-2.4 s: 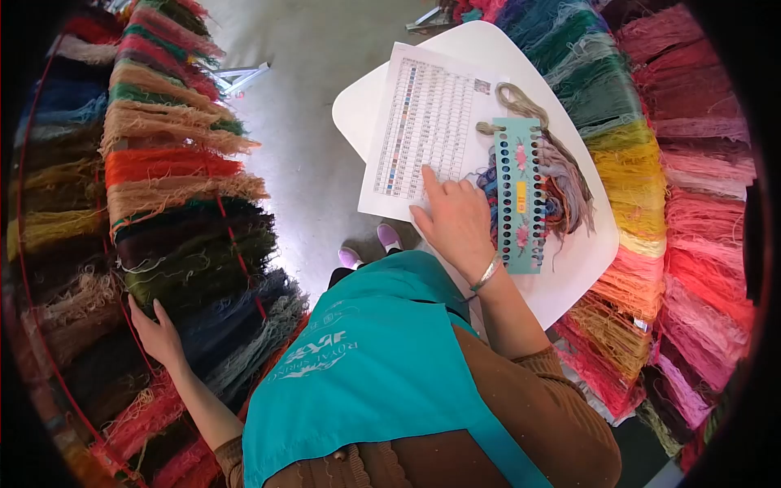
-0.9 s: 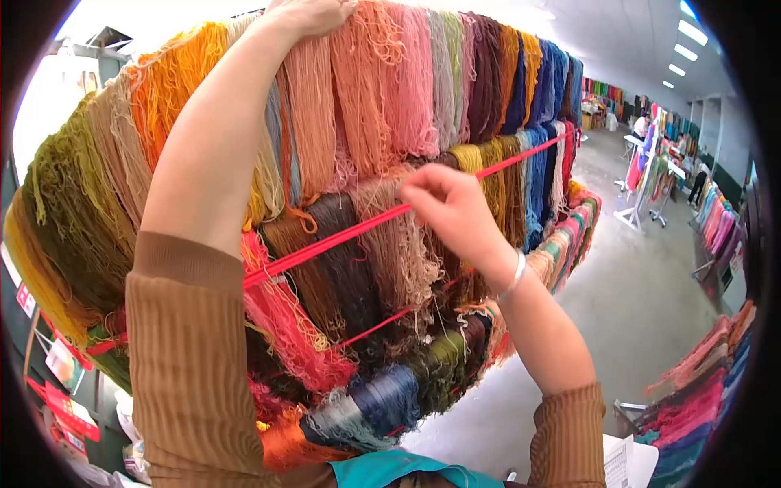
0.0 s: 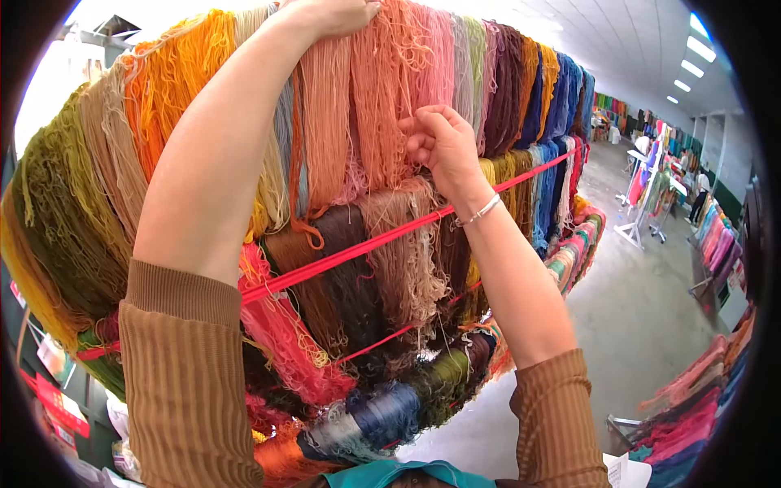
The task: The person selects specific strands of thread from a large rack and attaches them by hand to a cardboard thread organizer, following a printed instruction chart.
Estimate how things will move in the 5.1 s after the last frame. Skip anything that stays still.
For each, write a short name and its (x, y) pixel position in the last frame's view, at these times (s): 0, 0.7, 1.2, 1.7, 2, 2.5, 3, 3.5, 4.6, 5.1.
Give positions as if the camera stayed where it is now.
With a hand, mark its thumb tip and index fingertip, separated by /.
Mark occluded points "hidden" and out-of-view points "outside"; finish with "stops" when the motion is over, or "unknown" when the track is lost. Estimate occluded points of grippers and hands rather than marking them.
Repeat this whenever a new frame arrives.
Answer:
peach thread strands: hidden (408, 83) (428, 100) (429, 102) (424, 98) (433, 148) (463, 195) (478, 217) (455, 209) (455, 185)
left hand: (383, 1)/(372, 1) (383, 3)/(372, 4) (382, 3)/(373, 1) (384, 1)/outside outside (396, 6)/outside (439, 42)/(424, 34) (480, 96)/(463, 86) (471, 95)/(452, 88) (423, 15)/(392, 3)
right hand: (420, 111)/(418, 110) (400, 113)/(401, 112) (428, 121)/(431, 123) (439, 124)/(441, 126) (436, 125)/(427, 126) (450, 211)/(438, 213) (473, 270)/(461, 265) (468, 272)/(453, 273) (453, 262)/(442, 262) (477, 252)/(463, 248)

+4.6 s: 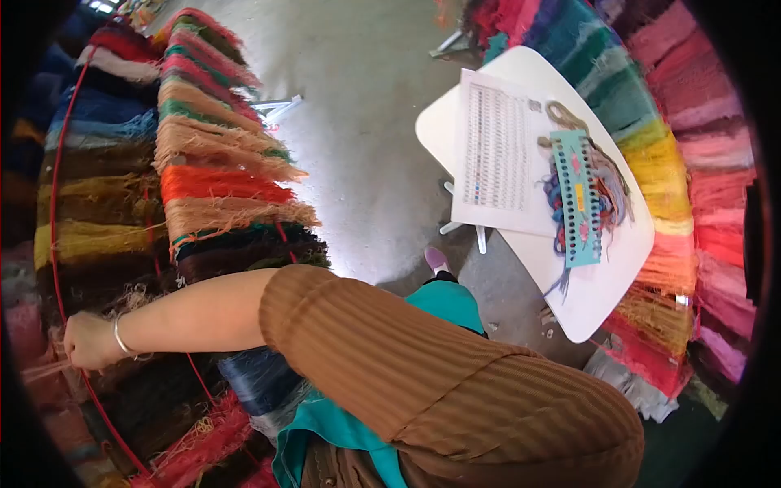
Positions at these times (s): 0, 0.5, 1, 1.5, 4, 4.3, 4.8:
peach thread strands: (46, 370) (36, 358) (42, 350) (39, 349) (186, 267) (187, 269) (157, 146)
right hand: (82, 352)/(85, 362) (67, 339)/(69, 349) (64, 334)/(67, 342) (64, 335)/(67, 342) (330, 211)/(331, 217) (337, 166)/(335, 178) outside

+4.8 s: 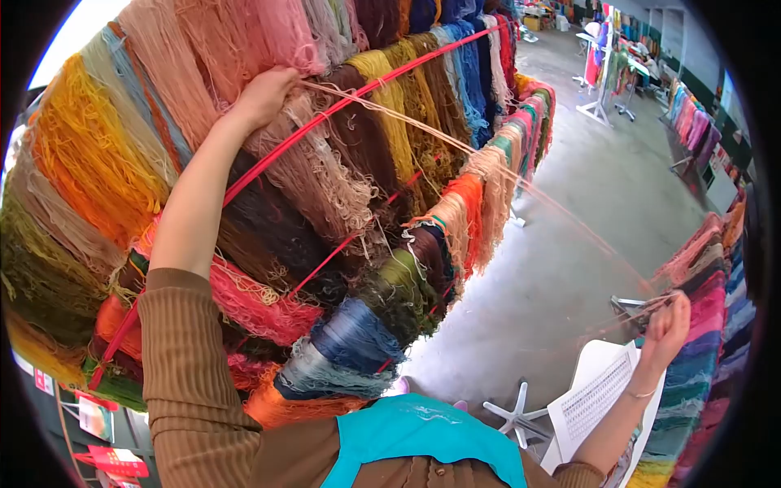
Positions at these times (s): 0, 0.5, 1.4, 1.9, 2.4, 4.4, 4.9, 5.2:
peach thread strands: (512, 177) (692, 307) (681, 246) (668, 205) (619, 201) (610, 223) stops
left hand: (294, 85)/(293, 86) (294, 100)/(285, 103) (683, 218)/(673, 189) (571, 254)/(571, 267) (536, 263)/(540, 273) (554, 270)/(560, 280) unknown

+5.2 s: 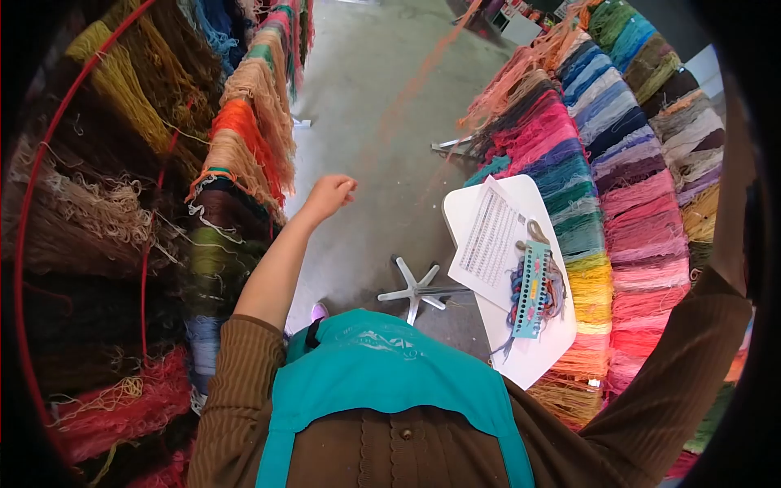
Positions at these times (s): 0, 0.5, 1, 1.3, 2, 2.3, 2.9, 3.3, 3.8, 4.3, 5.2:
peach thread strands: (443, 68) (449, 66) (467, 163) (445, 193) (531, 357) (519, 317) (506, 259) (509, 244) (511, 246) (504, 248) (519, 241)

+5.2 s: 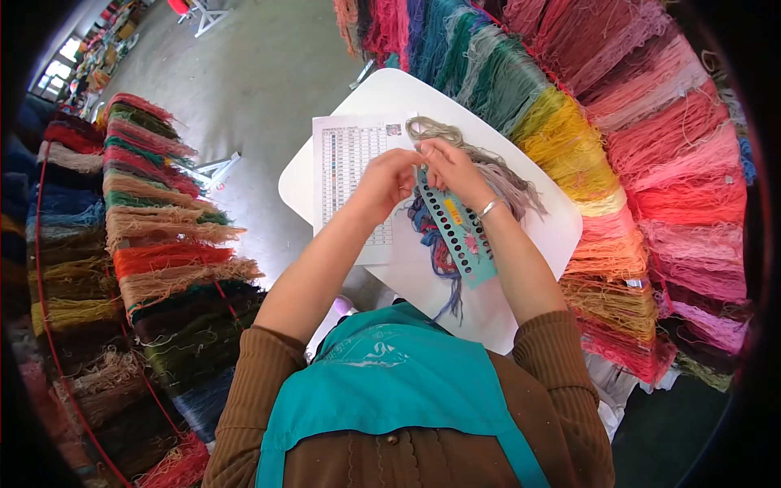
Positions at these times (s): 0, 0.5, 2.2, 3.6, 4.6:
peach thread strands: (416, 151) (305, 162) (361, 157) (361, 157) hidden
left hand: (410, 159)/(411, 167) (158, 171)/(157, 182) (330, 243)/(340, 228) (201, 255)/(189, 226) unknown

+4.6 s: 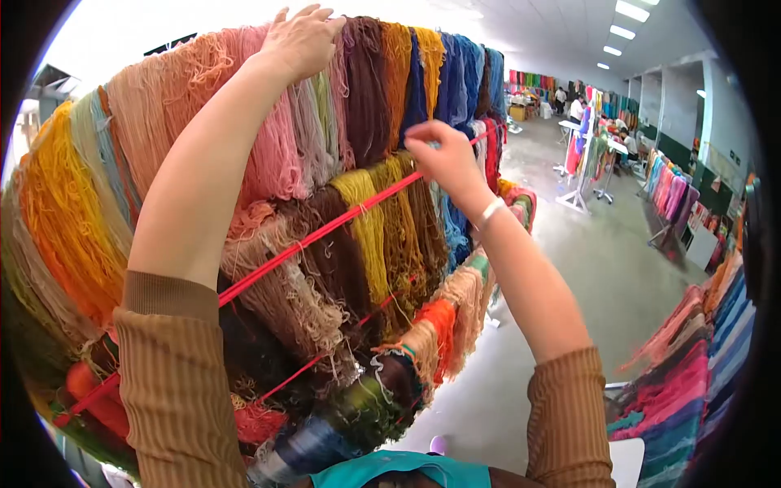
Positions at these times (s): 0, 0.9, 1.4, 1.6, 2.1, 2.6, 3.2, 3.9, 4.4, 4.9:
dark brown thread strands: hidden hidden hidden hidden (381, 60) (386, 58) (394, 106) (403, 180) (490, 330) (552, 355)
left hand: (329, 41)/(339, 14) (341, 31)/(334, 13) (363, 26)/(347, 19) (362, 25)/(346, 19) (364, 25)/(347, 21) (361, 26)/(345, 21) (360, 23)/(345, 29) (351, 19)/(333, 17) (362, 22)/(343, 26) (356, 20)/(341, 26)
right hand: (411, 144)/(412, 140) (383, 72)/(382, 72) (372, 70)/(375, 69) (373, 69)/(374, 70) (391, 65)/(393, 68) (394, 65)/(394, 67) (411, 138)/(413, 141) (448, 255)/(444, 245) (524, 340)/(521, 336) (548, 330)/(549, 335)

